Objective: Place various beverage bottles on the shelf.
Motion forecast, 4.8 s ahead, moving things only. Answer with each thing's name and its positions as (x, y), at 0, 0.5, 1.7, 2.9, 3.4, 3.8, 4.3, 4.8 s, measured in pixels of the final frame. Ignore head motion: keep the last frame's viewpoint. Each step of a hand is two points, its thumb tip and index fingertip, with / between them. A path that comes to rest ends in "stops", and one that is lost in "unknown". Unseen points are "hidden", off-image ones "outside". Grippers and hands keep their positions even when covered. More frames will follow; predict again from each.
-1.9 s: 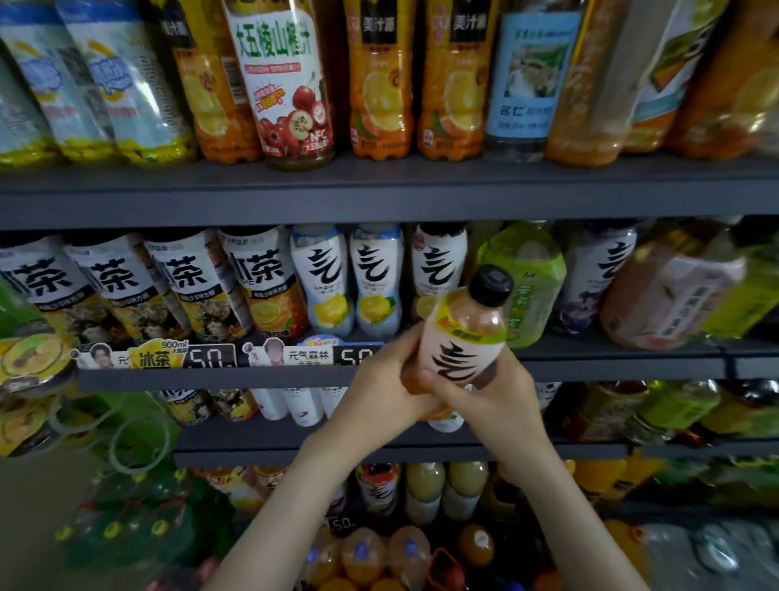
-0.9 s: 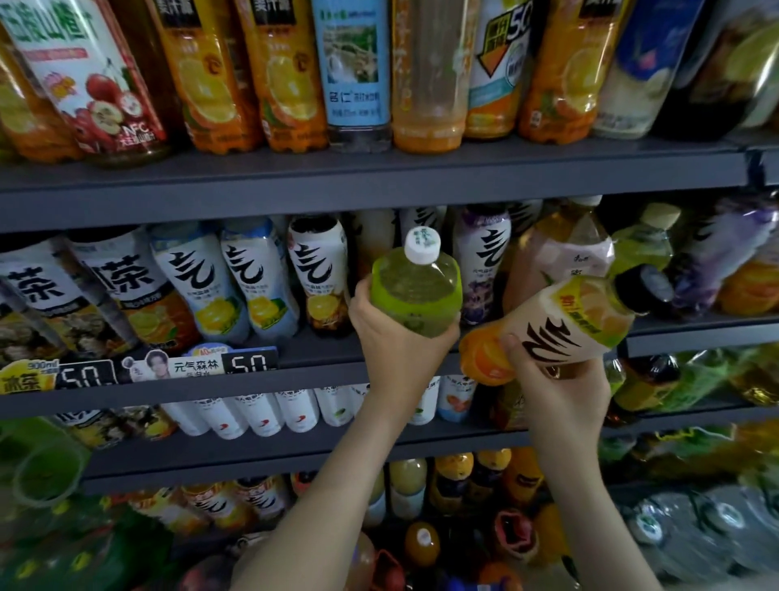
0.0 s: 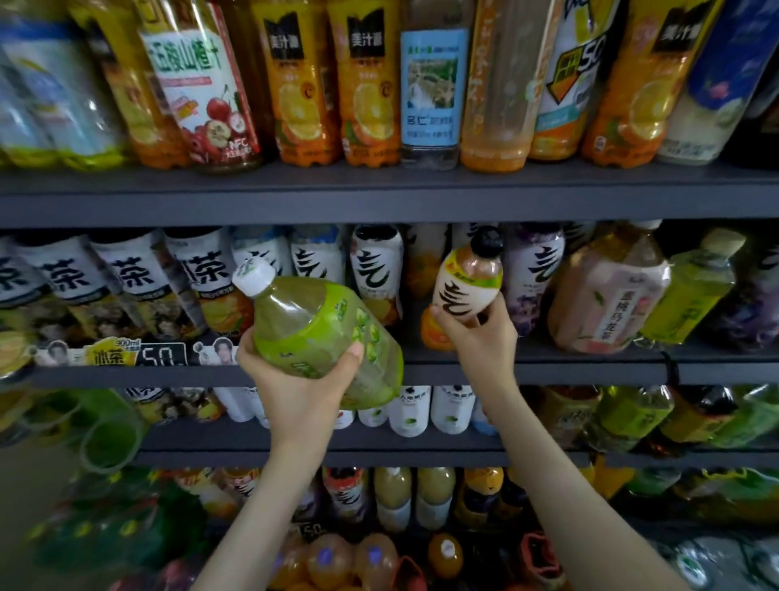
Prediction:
orange sparkling water bottle with black cap: (464, 290) (429, 279) stops
large green tea bottle with white cap: (326, 338) (287, 333) hidden outside outside outside outside outside
purple grape sparkling water bottle: (752, 305) (752, 305) (752, 305) outside outside outside outside outside
left hand: (356, 345)/(272, 316) (331, 341)/(233, 301) unknown
right hand: (435, 306)/(464, 285) (411, 307)/(448, 283) unknown

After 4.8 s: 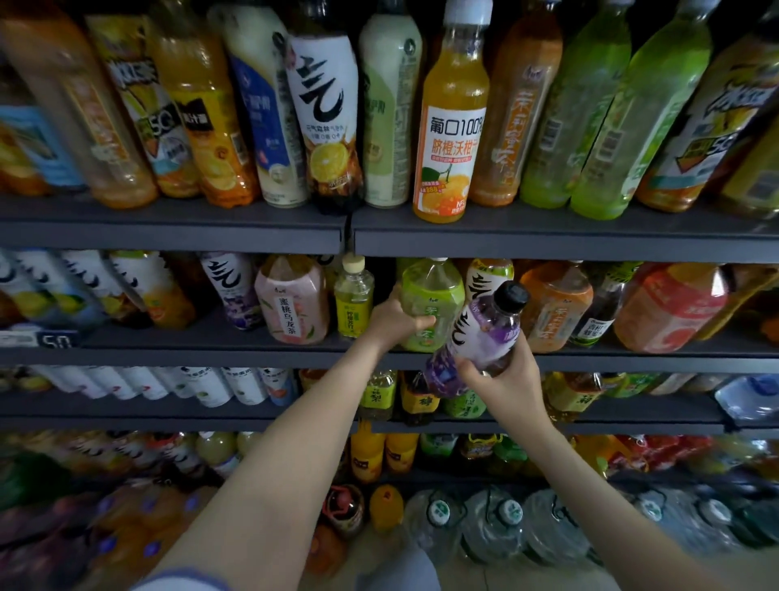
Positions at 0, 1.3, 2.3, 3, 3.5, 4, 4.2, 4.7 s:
orange sparkling water bottle with black cap: (151, 286) (151, 286) (151, 286) (151, 286) (151, 286) (151, 286) (151, 286) (151, 268)
large green tea bottle with white cap: (431, 303) (381, 302) stops
purple grape sparkling water bottle: (477, 339) (106, 342) (167, 286) (123, 276) stops
dark cola sparkling water bottle with white label: (97, 286) (97, 286) (97, 286) (97, 286) (106, 284) (126, 317) (152, 318) (184, 309)
left hand: (435, 317)/(411, 288) (87, 370)/(89, 318) (122, 329)/(109, 302) (15, 348)/(21, 331) (45, 322)/(55, 306) (55, 351)/(62, 335) (88, 337)/(92, 321) (170, 297)/(157, 274)
right hand: (456, 361)/(478, 327) (112, 358)/(172, 342) (181, 314)/(215, 298) (97, 328)/(137, 310) (74, 288)/(135, 271) (85, 330)/(141, 315) (113, 328)/(166, 314) (147, 325)/(189, 311)

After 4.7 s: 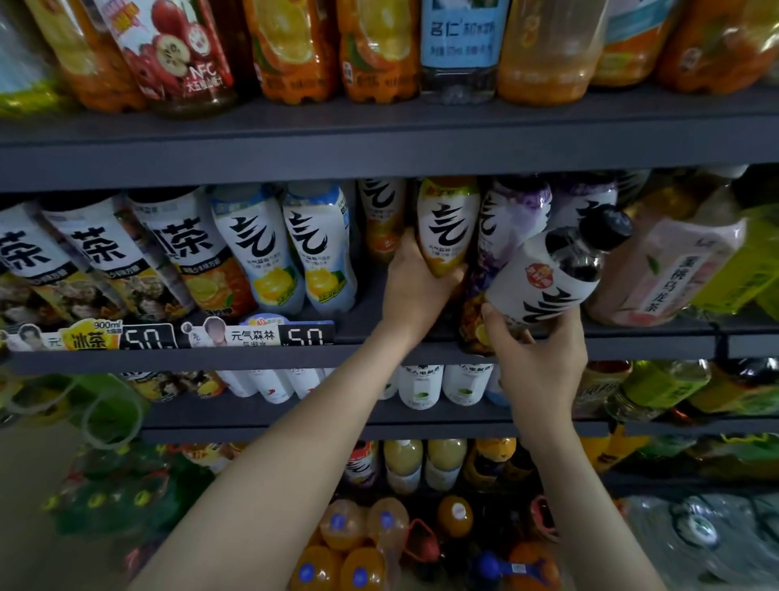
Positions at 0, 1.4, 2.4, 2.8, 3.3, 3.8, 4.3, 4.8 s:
orange sparkling water bottle with black cap: (446, 227) (386, 252) stops
purple grape sparkling water bottle: (511, 223) (515, 237) (505, 238) stops
dark cola sparkling water bottle with white label: (544, 279) (704, 330) (711, 331) (762, 339) outside outside (660, 247) (618, 241)
large pink peach oolong tea bottle: (672, 256) (672, 256) (672, 256) (672, 256) (681, 252) (694, 300) (568, 294) (512, 348)
left hand: (461, 268)/(423, 239) (526, 267)/(489, 234) (528, 263)/(475, 240) (586, 299)/(552, 255) (716, 263)/(656, 180) (733, 346)/(693, 246) (617, 343)/(557, 233) (547, 344)/(468, 258)
right hand: (490, 306)/(532, 283) (625, 344)/(680, 324) (625, 352)/(676, 331) (673, 356)/(723, 334) (777, 375)/outside (774, 359)/outside (621, 275)/(661, 248) (605, 301)/(639, 263)

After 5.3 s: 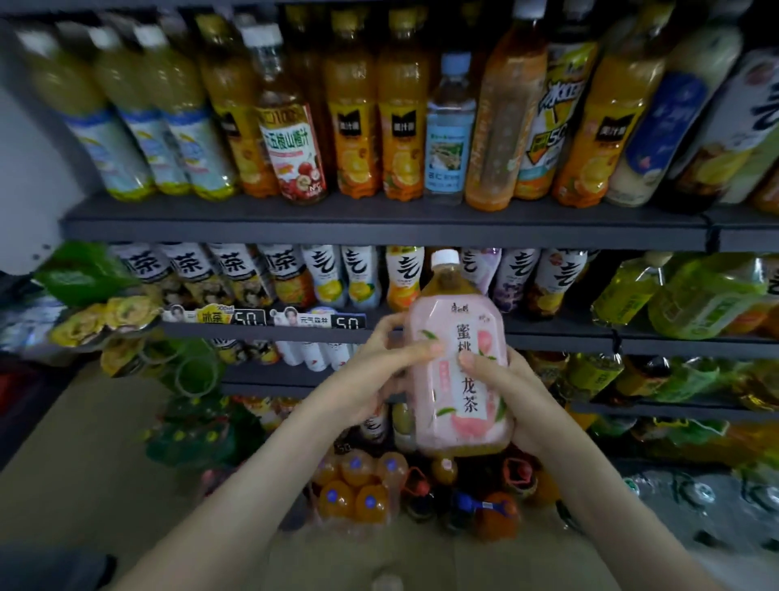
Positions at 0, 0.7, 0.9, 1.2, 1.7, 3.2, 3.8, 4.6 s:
large pink peach oolong tea bottle: (456, 362) (590, 352) (669, 391) outside outside outside outside outside
left hand: (451, 353)/(426, 324) (586, 348)/(590, 343) (665, 385)/(661, 379) outside outside outside outside outside
right hand: (459, 364)/(448, 340) (606, 347)/(593, 334) (705, 387)/(674, 365) outside outside outside outside outside

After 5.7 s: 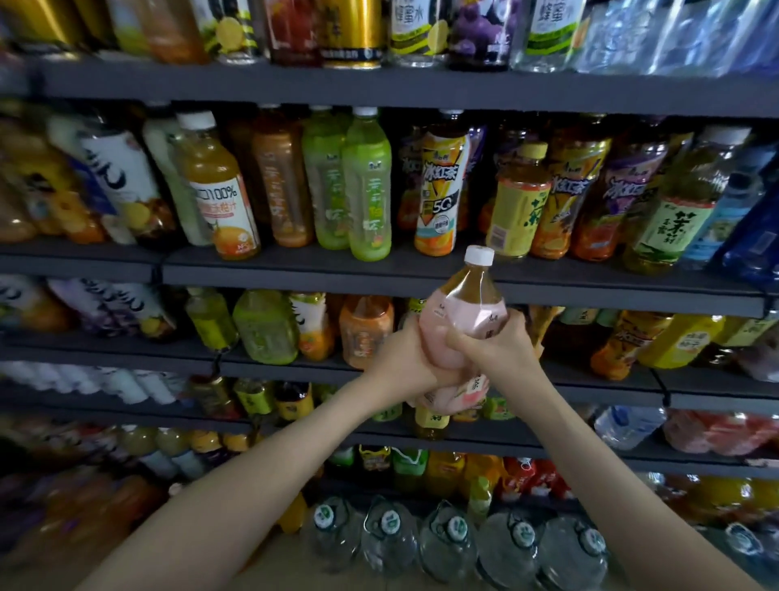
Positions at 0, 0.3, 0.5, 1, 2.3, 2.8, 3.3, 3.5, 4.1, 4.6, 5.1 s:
large pink peach oolong tea bottle: (460, 335) (363, 367) (325, 387) (221, 398) (299, 416) (371, 420) (383, 445) (360, 457) (383, 473) (463, 471) (480, 455)
chrysanthemum tea bottle with yellow label: (431, 418) (431, 418) (431, 418) (431, 418) (431, 418) (431, 418) (431, 418) (431, 418) (431, 418) (431, 418) (432, 401)
left hand: (478, 376)/(449, 327) (375, 394)/(366, 355) (334, 417)/(334, 376) (219, 360)/(220, 331) (285, 327)/(237, 297) (398, 417)/(402, 395) (409, 466)/(409, 415) (384, 477)/(384, 413) (394, 481)/(391, 448) (431, 434)/(421, 414) (449, 422)/(415, 391)
right hand: (440, 332)/(481, 312) (383, 367)/(396, 346) (335, 389)/(342, 377) (271, 388)/(284, 380) (328, 401)/(354, 385) (396, 414)/(402, 394) (411, 381)/(429, 382) (397, 392)/(414, 403) (387, 464)/(402, 435) (473, 457)/(470, 447) (490, 435)/(502, 418)

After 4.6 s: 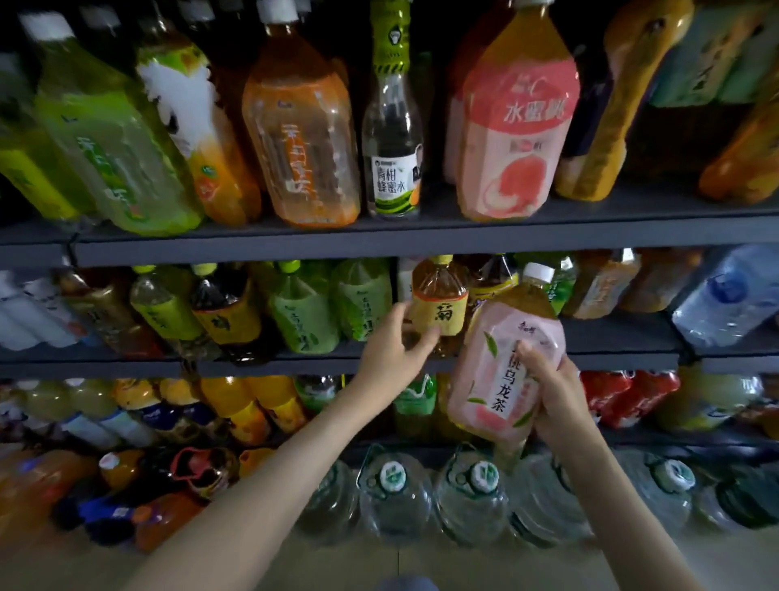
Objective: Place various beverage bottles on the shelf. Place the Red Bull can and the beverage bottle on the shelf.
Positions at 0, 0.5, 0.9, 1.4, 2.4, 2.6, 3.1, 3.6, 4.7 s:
large pink peach oolong tea bottle: (506, 362) (524, 350) (547, 338) (573, 303) hidden hidden hidden hidden hidden
left hand: (441, 326)/(422, 301) (465, 323)/(412, 283) (491, 326)/(496, 301) (551, 351)/(548, 310) unknown
right hand: (516, 348)/(507, 341) (533, 330)/(548, 306) (552, 328)/(558, 290) (565, 328)/(601, 294) unknown

